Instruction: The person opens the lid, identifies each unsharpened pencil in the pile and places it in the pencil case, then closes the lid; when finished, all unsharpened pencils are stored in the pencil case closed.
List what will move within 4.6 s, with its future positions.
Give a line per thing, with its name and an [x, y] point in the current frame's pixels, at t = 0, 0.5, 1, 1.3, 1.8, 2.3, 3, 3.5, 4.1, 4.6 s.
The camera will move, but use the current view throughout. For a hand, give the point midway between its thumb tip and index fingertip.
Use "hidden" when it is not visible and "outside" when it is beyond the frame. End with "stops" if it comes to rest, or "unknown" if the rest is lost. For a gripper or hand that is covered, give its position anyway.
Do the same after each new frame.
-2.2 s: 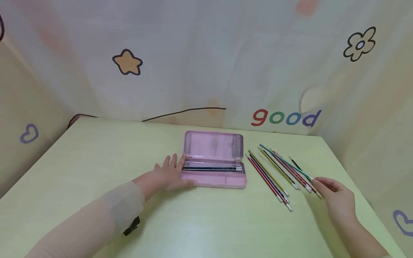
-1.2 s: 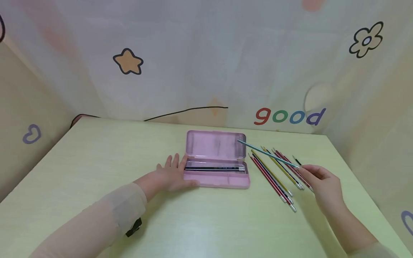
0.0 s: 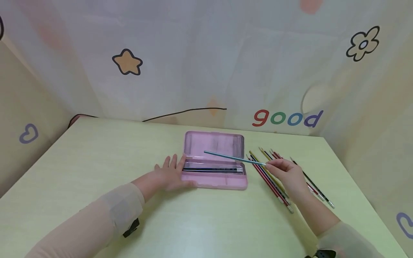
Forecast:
teal striped pencil: [236, 158] [230, 160] [227, 159] [226, 160] [225, 163] [220, 165] [214, 168] stops
right hand: [263, 161] [258, 163] [255, 160] [254, 160] [255, 162] [251, 162] [244, 163] [242, 164] [249, 162] [266, 167]

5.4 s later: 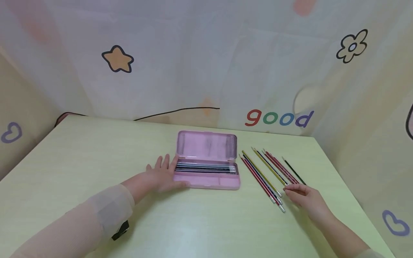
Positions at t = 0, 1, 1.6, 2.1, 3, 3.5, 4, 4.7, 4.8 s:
yellow striped pencil: [262, 173] [262, 173] [262, 171] [264, 164] [244, 161] [224, 167] [211, 168] [207, 167] [208, 167]
right hand: [281, 185] [279, 190] [279, 188] [286, 175] [271, 170] [253, 169] [242, 165] [239, 164] [239, 163]

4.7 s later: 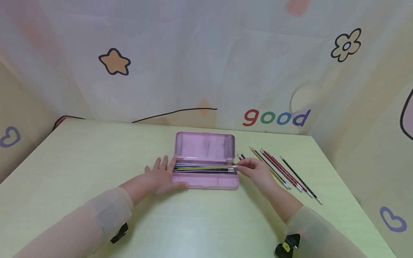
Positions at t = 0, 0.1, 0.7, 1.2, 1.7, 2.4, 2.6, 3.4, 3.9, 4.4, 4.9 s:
blue striped pencil: [260, 178] [260, 178] [260, 178] [260, 178] [260, 178] [260, 178] [260, 178] [261, 175] [268, 157] [241, 161] [218, 163]
right hand: [238, 163] [237, 163] [236, 164] [239, 162] [258, 165] [275, 180] [276, 186] [279, 190] [290, 168] [268, 166] [247, 161]

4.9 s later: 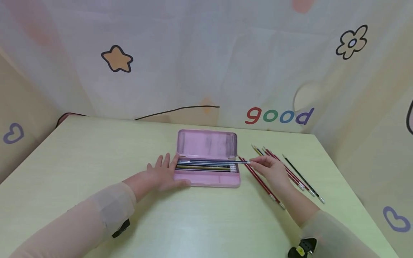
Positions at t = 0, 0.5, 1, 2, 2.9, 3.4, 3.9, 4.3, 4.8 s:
blue striped pencil: [220, 161] [209, 163] [206, 165] stops
red striped pencil: [265, 183] [265, 183] [265, 183] [265, 183] [262, 181] [268, 171] [252, 162] [223, 163] [209, 165]
right hand: [250, 160] [238, 159] [234, 161] [272, 175] [280, 197] [293, 177] [280, 166] [252, 160] [239, 160]

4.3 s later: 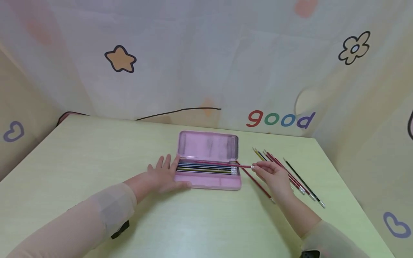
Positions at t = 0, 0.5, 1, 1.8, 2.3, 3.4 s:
pink pencil case: [208, 161] [208, 161] [208, 161] [208, 161] [208, 161] [209, 173]
red striped pencil: [224, 165] [209, 167] [207, 169] [206, 169] [206, 169] hidden
right hand: [253, 163] [240, 162] [236, 164] [246, 170] [246, 173] [249, 172]

